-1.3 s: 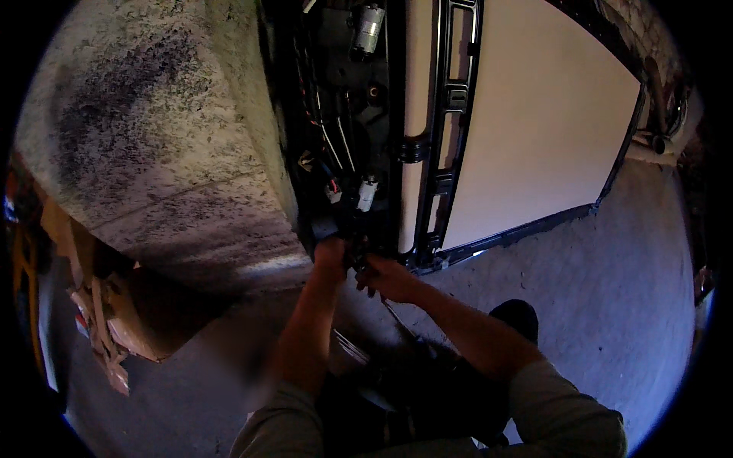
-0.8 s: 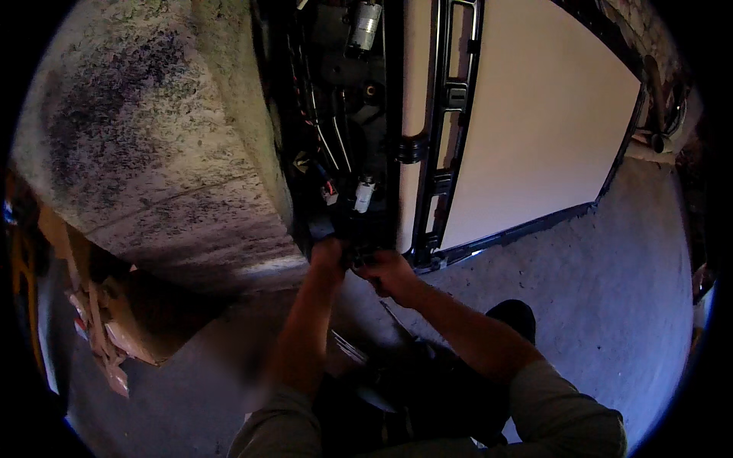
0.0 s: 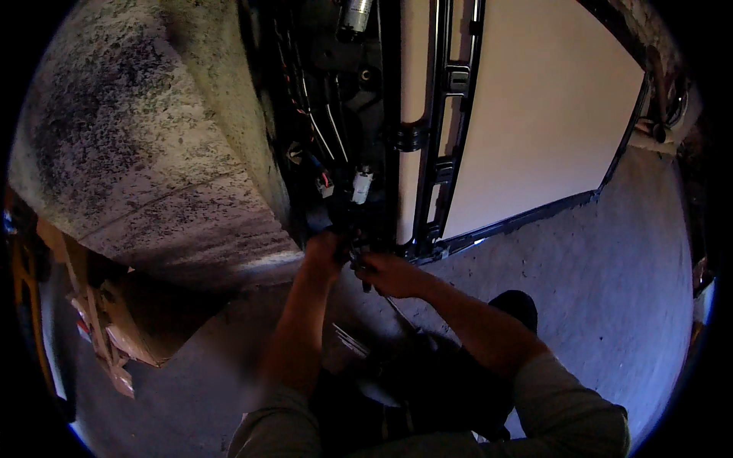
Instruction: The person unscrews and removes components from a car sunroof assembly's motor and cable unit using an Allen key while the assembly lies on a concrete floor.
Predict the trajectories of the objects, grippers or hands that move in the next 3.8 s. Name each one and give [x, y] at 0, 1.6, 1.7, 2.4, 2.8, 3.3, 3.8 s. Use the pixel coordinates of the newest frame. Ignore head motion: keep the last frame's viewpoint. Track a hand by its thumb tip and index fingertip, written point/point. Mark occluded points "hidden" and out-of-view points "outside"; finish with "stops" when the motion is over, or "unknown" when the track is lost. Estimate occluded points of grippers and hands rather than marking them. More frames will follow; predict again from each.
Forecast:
metal Allen key: [357, 261] [355, 252] [354, 252] [354, 253] [353, 255] [382, 266] [419, 296]
left hand: [352, 246]/[354, 239] [349, 235]/[345, 234] [349, 236]/[346, 235] [345, 241]/[348, 233] [342, 239]/[348, 237] [359, 258]/[362, 261] [376, 315]/[375, 306]
right hand: [366, 279]/[369, 268] [357, 252]/[359, 255] [357, 252]/[359, 255] [356, 251]/[357, 249] [349, 259]/[352, 256] [387, 288]/[397, 278] [429, 305]/[429, 301]

